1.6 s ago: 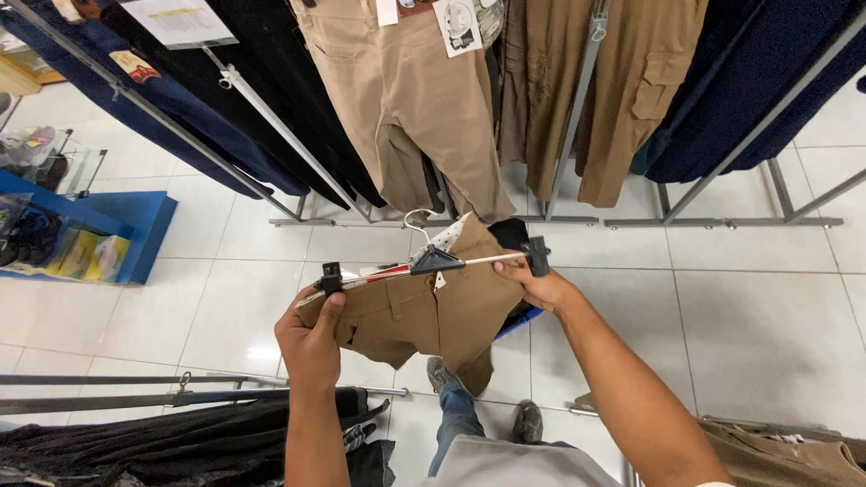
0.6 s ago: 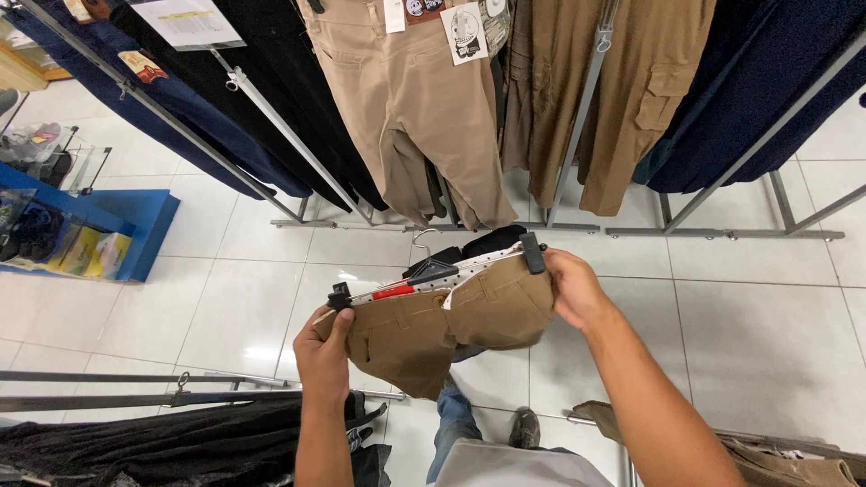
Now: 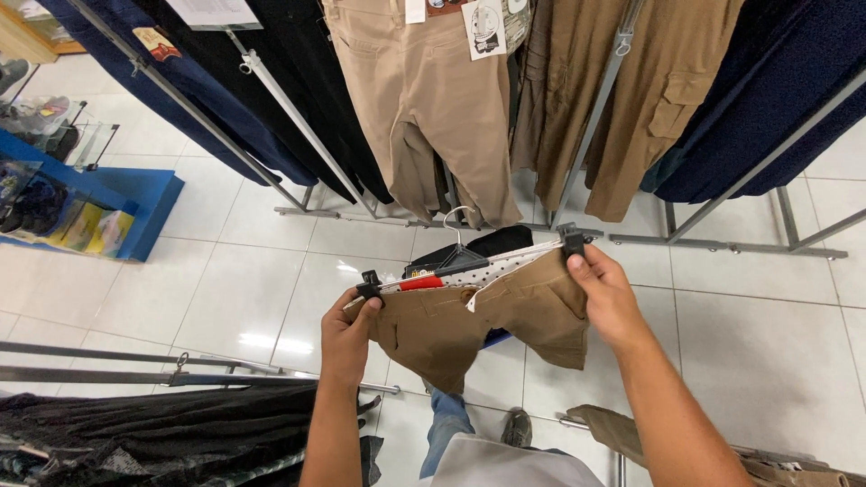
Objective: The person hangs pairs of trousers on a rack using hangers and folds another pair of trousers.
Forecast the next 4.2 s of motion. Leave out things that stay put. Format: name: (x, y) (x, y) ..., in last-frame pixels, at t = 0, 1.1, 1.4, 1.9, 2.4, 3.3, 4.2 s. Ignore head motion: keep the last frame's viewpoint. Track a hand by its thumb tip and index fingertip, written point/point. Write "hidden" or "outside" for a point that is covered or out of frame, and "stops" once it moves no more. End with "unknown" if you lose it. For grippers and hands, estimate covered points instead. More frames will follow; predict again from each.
khaki trousers with dotted waistband lining: (467, 319) (513, 365) (501, 364) (497, 353) (518, 349) (498, 350) (509, 362)
metal hanger with black clips: (463, 262) (493, 302) (441, 309) (435, 303) (454, 297) (497, 310) (477, 315)
left hand: (381, 301)/(379, 287) (505, 301)/(501, 288) (517, 308)/(510, 298) (526, 313)/(522, 292) (545, 322)/(530, 255) (418, 354)/(417, 323) (479, 320)/(480, 310)
right hand: (573, 252)/(556, 254) (538, 313)/(526, 318) (540, 315)/(530, 316) (540, 315)/(537, 317) (533, 317)/(524, 305) (597, 319)/(581, 305) (563, 330)/(554, 313)

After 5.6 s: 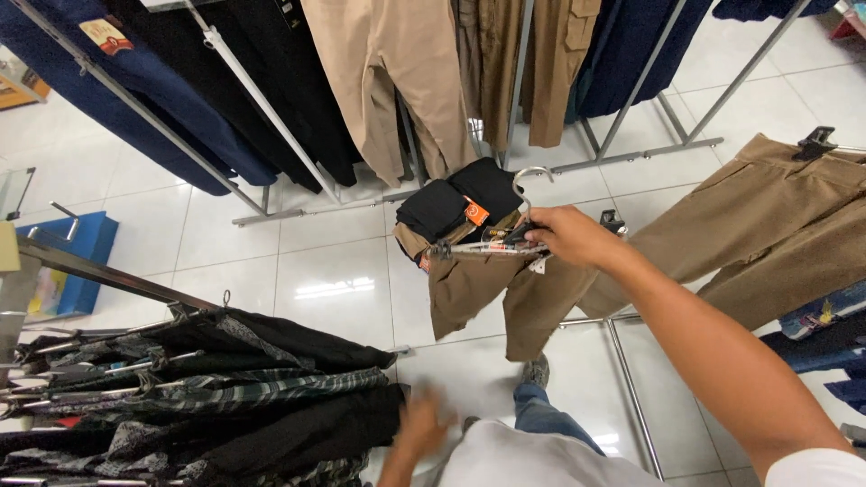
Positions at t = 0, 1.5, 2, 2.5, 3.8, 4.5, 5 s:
khaki trousers with dotted waistband lining: (507, 284) (483, 289) (514, 297) (651, 320) outside (763, 262) (712, 274)
metal hanger with black clips: (521, 237) (519, 227) (543, 251) (694, 283) outside outside outside
left hand: (453, 414)/(439, 384) (437, 254)/(434, 236) (474, 285)/(476, 257) (632, 289)/(635, 288) (849, 221)/(849, 164) (708, 288)/(701, 277) (670, 269)/(665, 266)
right hand: (529, 235)/(536, 237) (527, 228)/(513, 221) (550, 253)/(540, 248) (713, 286)/(698, 273) outside (827, 338)/(859, 315) (679, 336)/(673, 328)

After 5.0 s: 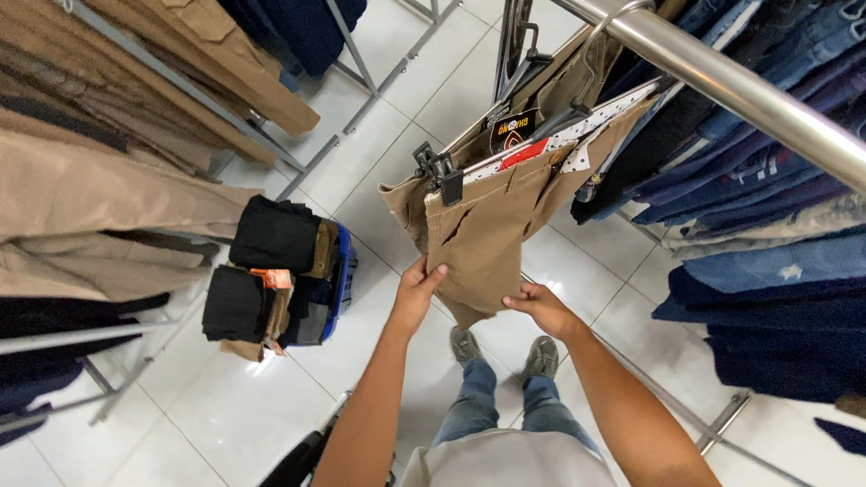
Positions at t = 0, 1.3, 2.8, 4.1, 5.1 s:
khaki trousers with dotted waistband lining: (490, 223) (532, 317) (562, 416) (602, 479) outside
left hand: (447, 262)/(447, 248) (531, 470)/(527, 453) outside outside outside
right hand: (501, 298)/(497, 284) outside/(568, 471) outside outside outside

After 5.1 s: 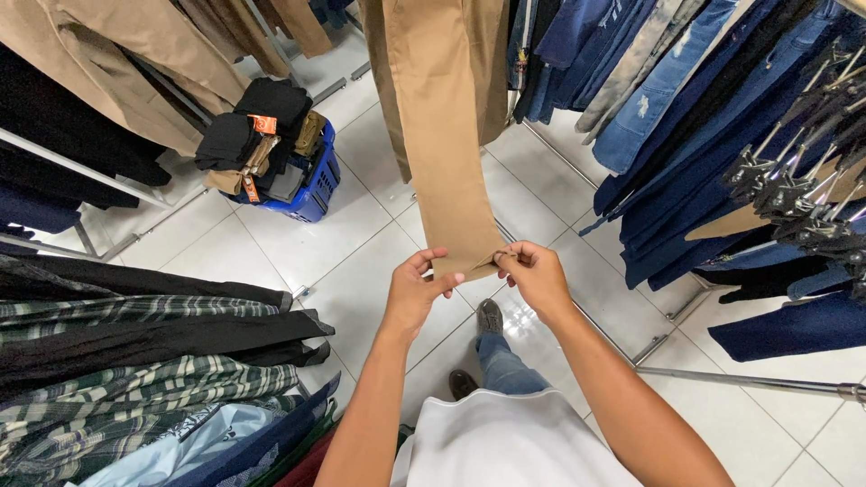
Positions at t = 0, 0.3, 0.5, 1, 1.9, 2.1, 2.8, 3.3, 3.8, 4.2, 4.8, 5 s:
khaki trousers with dotted waistband lining: (444, 115) (444, 122) (442, 126) (441, 127) (443, 133) (453, 135) (449, 144) (450, 149) (458, 143) (457, 141) (468, 144) (460, 144)
left hand: (464, 279)/(446, 251) (469, 294)/(450, 257) (465, 290)/(451, 260) (464, 284)/(453, 259) (442, 289)/(441, 257) (446, 302)/(456, 288) (460, 312)/(459, 306) (452, 295)/(451, 292) (467, 308)/(463, 294) (453, 266)/(467, 274) (469, 263)/(477, 263) (451, 251)/(462, 259)
right hand: (498, 261)/(496, 256) (504, 266)/(497, 255) (508, 277)/(496, 256) (499, 270)/(501, 260) (503, 277)/(494, 259) (512, 285)/(500, 275) (504, 301)/(502, 298) (507, 275)/(499, 291) (507, 282)/(497, 272) (506, 254)/(496, 266) (516, 248)/(507, 265) (510, 248)/(502, 265)

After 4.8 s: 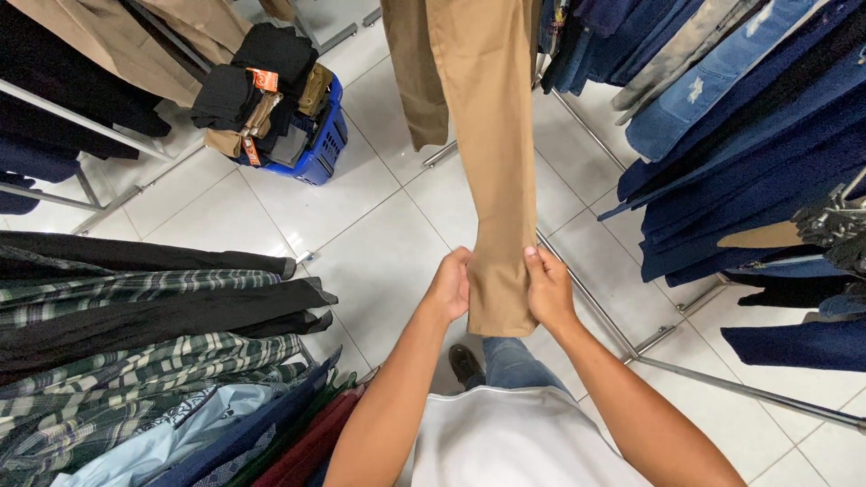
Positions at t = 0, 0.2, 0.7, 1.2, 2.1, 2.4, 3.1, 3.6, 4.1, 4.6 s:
khaki trousers with dotted waistband lining: (487, 119) (478, 118) (466, 111) (464, 106) (464, 63) (453, 47) (466, 36) (458, 23) (477, 18) (473, 35)
left hand: (479, 258)/(488, 258) (461, 244)/(471, 253) (461, 240)/(471, 254) (454, 252)/(464, 253) (461, 178)/(470, 196) (450, 173)/(460, 170) (435, 100)/(443, 106) (406, 106)/(413, 120) (421, 185)/(421, 184) (380, 204)/(378, 207)
right hand: (532, 251)/(521, 268) (525, 250)/(514, 267) (509, 253)/(503, 275) (519, 215)/(511, 225) (516, 166)/(509, 194) (506, 172)/(499, 181) (482, 111)/(478, 139) (482, 103)/(484, 109) (504, 168)/(503, 175) outside

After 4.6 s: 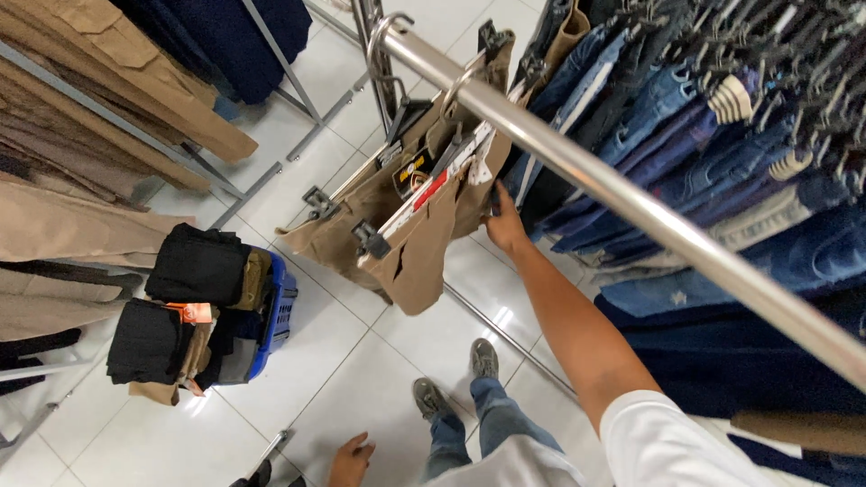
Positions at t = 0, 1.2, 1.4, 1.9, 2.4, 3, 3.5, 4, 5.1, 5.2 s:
khaki trousers with dotted waistband lining: (433, 237) (455, 234) (478, 259) (481, 266) (477, 275) (477, 284) (482, 296) (493, 306) (507, 348) (510, 351)
left hand: (373, 441)/(368, 434) (449, 403)/(433, 377) (483, 389)/(486, 376) (470, 401)/(478, 409) (483, 398)/(488, 393) outside/(514, 465) outside outside outside outside
right hand: (475, 213)/(499, 179) (510, 358)/(508, 358) (533, 396)/(524, 398) (544, 426)/(534, 449) (566, 407)/(554, 416) outside outside outside outside outside

